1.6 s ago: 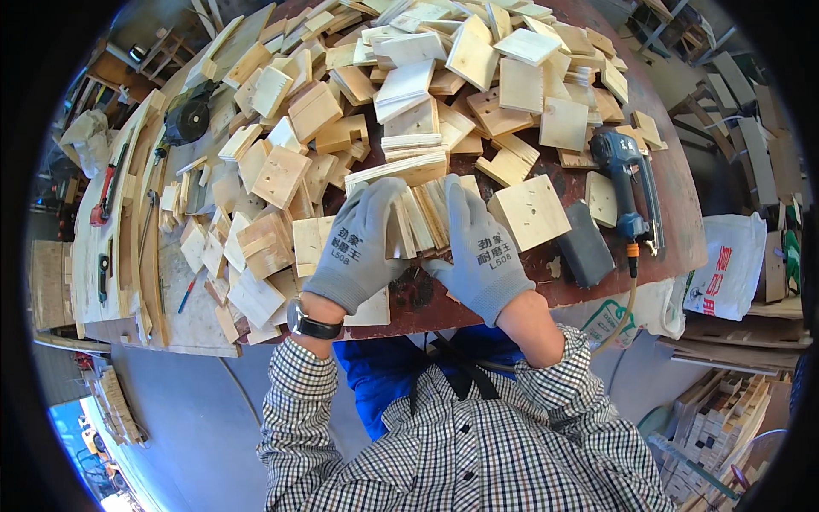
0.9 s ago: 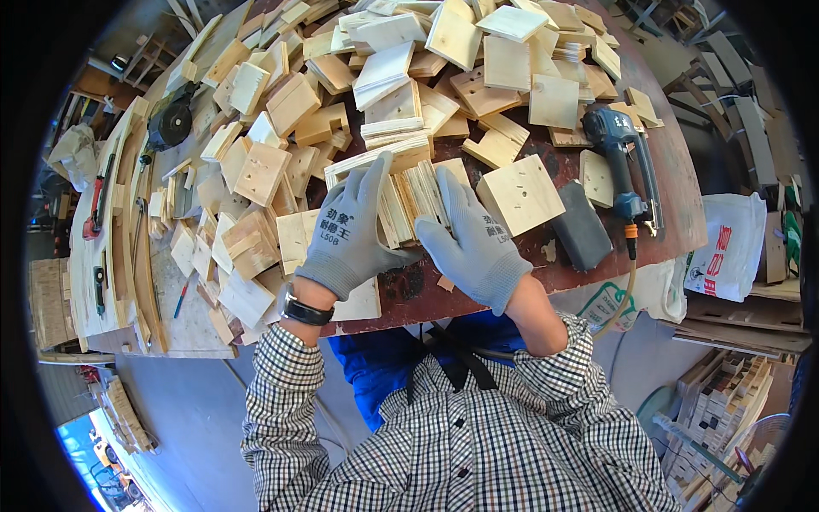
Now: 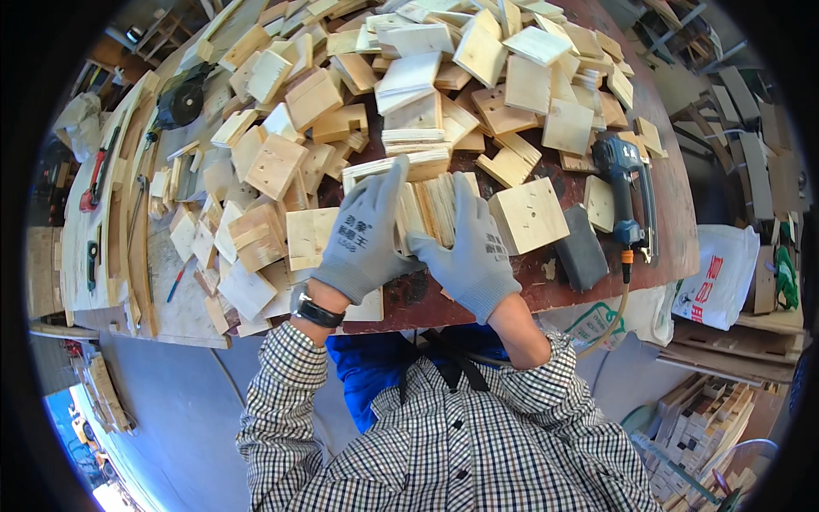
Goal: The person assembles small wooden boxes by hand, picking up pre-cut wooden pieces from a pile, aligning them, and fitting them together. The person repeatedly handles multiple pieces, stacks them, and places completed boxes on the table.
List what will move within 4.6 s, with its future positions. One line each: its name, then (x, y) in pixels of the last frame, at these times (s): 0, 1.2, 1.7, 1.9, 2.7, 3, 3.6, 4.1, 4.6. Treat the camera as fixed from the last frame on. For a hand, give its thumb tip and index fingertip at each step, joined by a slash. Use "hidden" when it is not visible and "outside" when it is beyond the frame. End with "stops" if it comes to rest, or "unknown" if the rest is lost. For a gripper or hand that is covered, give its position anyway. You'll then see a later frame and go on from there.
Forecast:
stack of plywood squares: (429, 211) (445, 219) (448, 219) (449, 222) (441, 222) (440, 220) (438, 210) stops
knotty plywood square: (267, 74) (267, 74) (267, 74) (267, 74) (245, 92) (238, 115) (342, 209) (351, 228) (394, 251)
left hand: (425, 252)/(404, 163) (262, 150)/(237, 156) (240, 150)/(215, 148) (273, 110)/(245, 76) (225, 102)/(245, 80) (188, 109)/(254, 91) (352, 261)/(329, 151) (358, 253)/(338, 176) (398, 267)/(374, 212)
right hand: (416, 239)/(466, 179) (439, 243)/(480, 182) (440, 245)/(481, 186) (442, 248)/(480, 188) (429, 251)/(476, 193) (429, 249)/(473, 192) (423, 239)/(469, 184) stops

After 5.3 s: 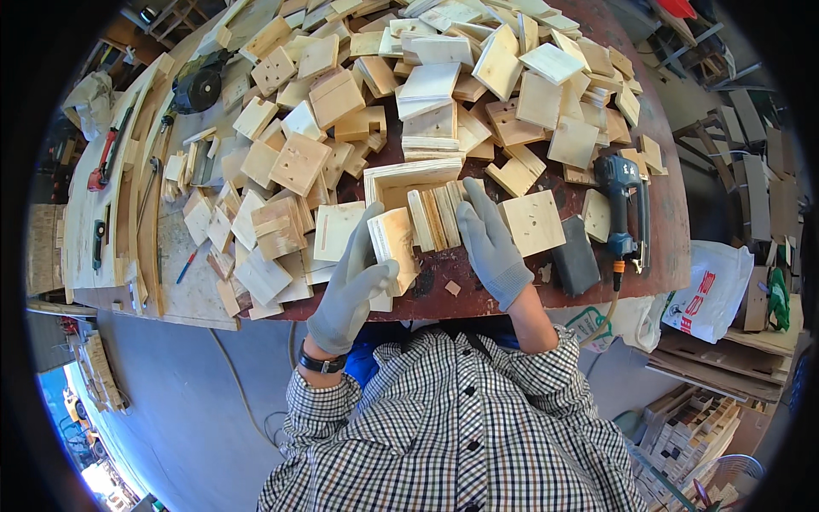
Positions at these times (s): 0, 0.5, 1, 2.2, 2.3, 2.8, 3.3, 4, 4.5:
knotty plywood square: (394, 251) (389, 253) (420, 261) hidden hidden hidden hidden hidden hidden
left hand: (388, 268)/(377, 212) (386, 268)/(370, 213) (435, 310)/(408, 229) (435, 257)/(420, 175) (437, 255)/(420, 174) (438, 256)/(415, 171) (434, 265)/(412, 172) (408, 266)/(368, 187) (260, 140)/(227, 121)
right hand: (464, 209)/(468, 187) (468, 216)/(480, 183) (419, 353)/(445, 247) (477, 239)/(457, 173) (475, 241)/(456, 174) (472, 258)/(463, 174) (464, 259)/(463, 169) (500, 253)/(505, 164) (495, 259)/(511, 173)

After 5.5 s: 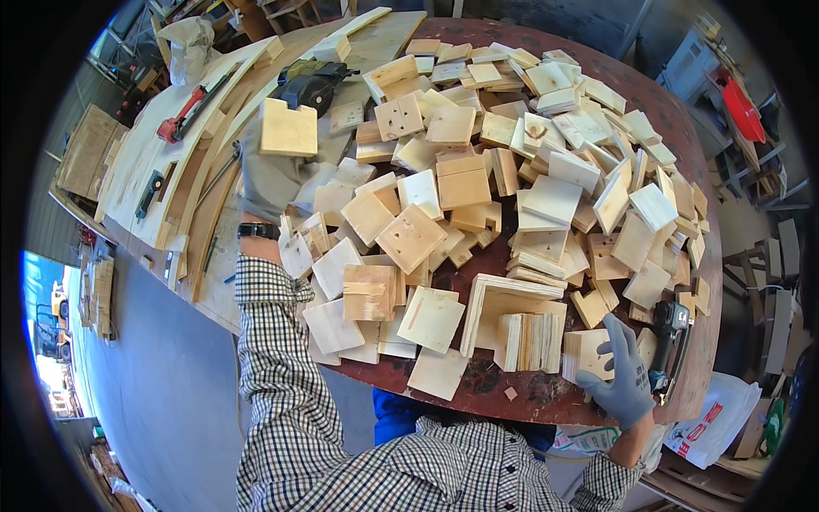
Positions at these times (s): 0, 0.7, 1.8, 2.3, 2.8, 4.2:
pale notched wood square: (289, 128) (390, 223) stops
orange-tan plywood square: hidden hidden (460, 321) (515, 432) (544, 408) (495, 339)
left hand: (263, 125)/(307, 124) (335, 203)/(320, 177) (432, 326)/(425, 309) (491, 429)/(506, 400) (497, 367)/(517, 290) (481, 361)/(517, 303)
right hand: (578, 378)/(609, 317) (562, 373)/(590, 307) (550, 388)/(593, 325) (526, 452)/(542, 424) (547, 423)/(565, 408) (523, 369)/(559, 309)

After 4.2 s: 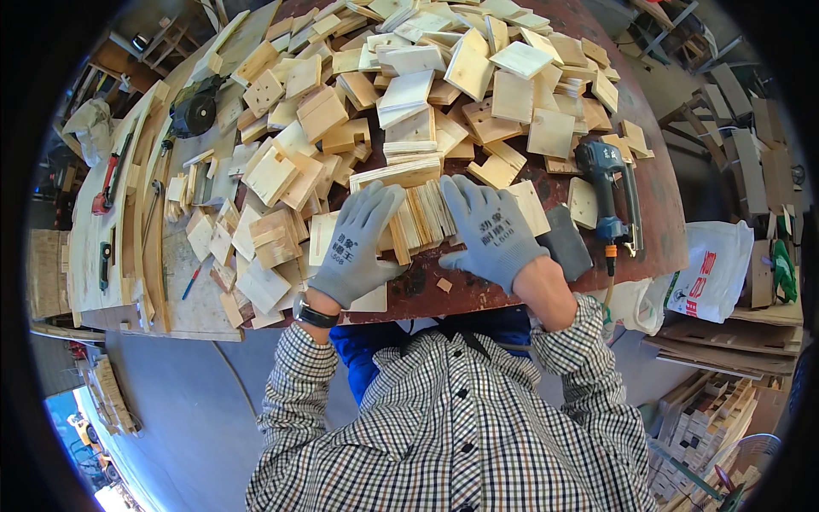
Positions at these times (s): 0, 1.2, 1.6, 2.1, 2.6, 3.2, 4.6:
stack of plywood squares: (424, 215) (421, 219) (420, 219) (415, 230) (420, 218) (413, 221) (420, 217)
orange-tan plywood square: (398, 236) (396, 243) (372, 246) (384, 249) (396, 243) (391, 237) (399, 234)
left hand: (400, 264)/(399, 191) (412, 261)/(388, 187) (370, 255)/(336, 185) (372, 234)/(371, 197) (389, 223)/(385, 191) (404, 268)/(393, 186) (412, 262)/(389, 186)
right hand: (446, 258)/(452, 184) (440, 251)/(442, 179) (434, 261)/(429, 175) (402, 273)/(379, 209) (412, 262)/(446, 176) (419, 259)/(441, 183) (464, 239)/(476, 193)

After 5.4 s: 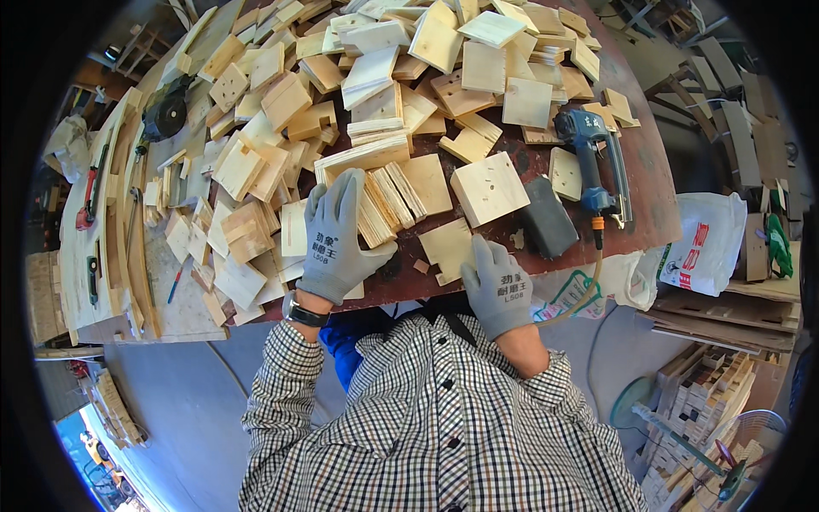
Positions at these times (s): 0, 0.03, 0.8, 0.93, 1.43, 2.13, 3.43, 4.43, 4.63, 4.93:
stack of plywood squares: (388, 202) (387, 203) (383, 203) (385, 197) (373, 198) (365, 195) (363, 191) stops
orange-tan plywood square: (371, 223) (371, 224) (363, 218) (362, 213) (363, 191) (364, 179) (361, 180) (277, 200) (284, 198) (307, 196)
thin notched plywood square: (448, 248) (434, 267) stops
left hand: (388, 243)/(359, 173) (388, 243)/(359, 175) (391, 264)/(359, 228) (390, 256)/(364, 219) (402, 236)/(410, 202) (352, 237)/(315, 181) (352, 198)/(330, 158) (262, 236)/(267, 211) (262, 237)/(274, 208) (311, 231)/(289, 197)
right hand: (466, 268)/(480, 236) (467, 268)/(480, 235) (412, 199)/(423, 185) (416, 194)/(418, 189) (406, 202)/(398, 194) (387, 229)/(398, 170) (373, 214)/(398, 158) (368, 217)/(394, 161) (367, 216)/(397, 160) (372, 196)/(397, 187)

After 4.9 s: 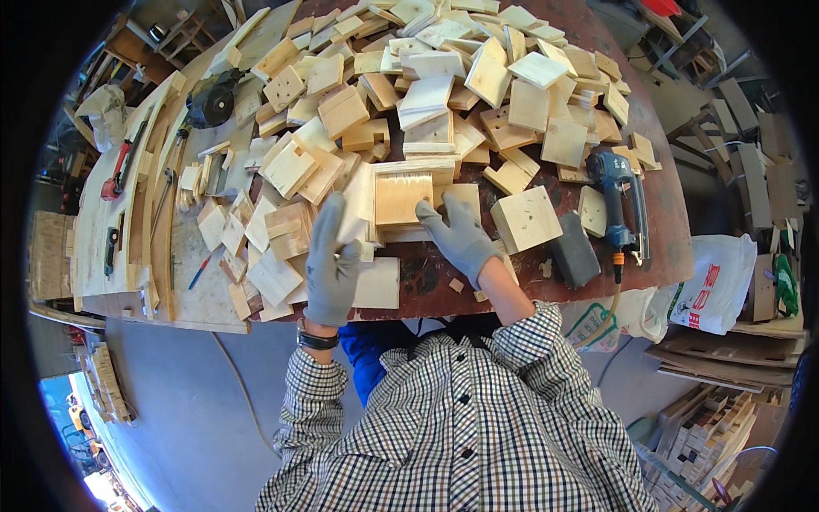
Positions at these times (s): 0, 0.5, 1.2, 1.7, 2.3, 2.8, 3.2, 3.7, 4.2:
stack of plywood squares: (403, 205) (407, 203) (415, 202) (452, 212) (442, 221) (447, 223) (446, 226) stops
orange-tan plywood square: (357, 205) (374, 193) (360, 196) (419, 209) (418, 229) (423, 232) (423, 236) stops
left hand: (357, 238)/(339, 203) (377, 228)/(360, 191) (365, 232)/(344, 202) (425, 248)/(407, 219) (449, 264)/(395, 205) (448, 259)/(408, 198) (448, 261)/(413, 200) (443, 267)/(406, 204) (443, 266)/(415, 210)
right hand: (415, 214)/(436, 209) (418, 200)/(434, 210) (418, 216)/(451, 191) (441, 243)/(478, 194) (459, 254)/(475, 205) (464, 253)/(477, 205) (464, 254)/(477, 204) (470, 234)/(485, 191) (500, 153)/(508, 133)

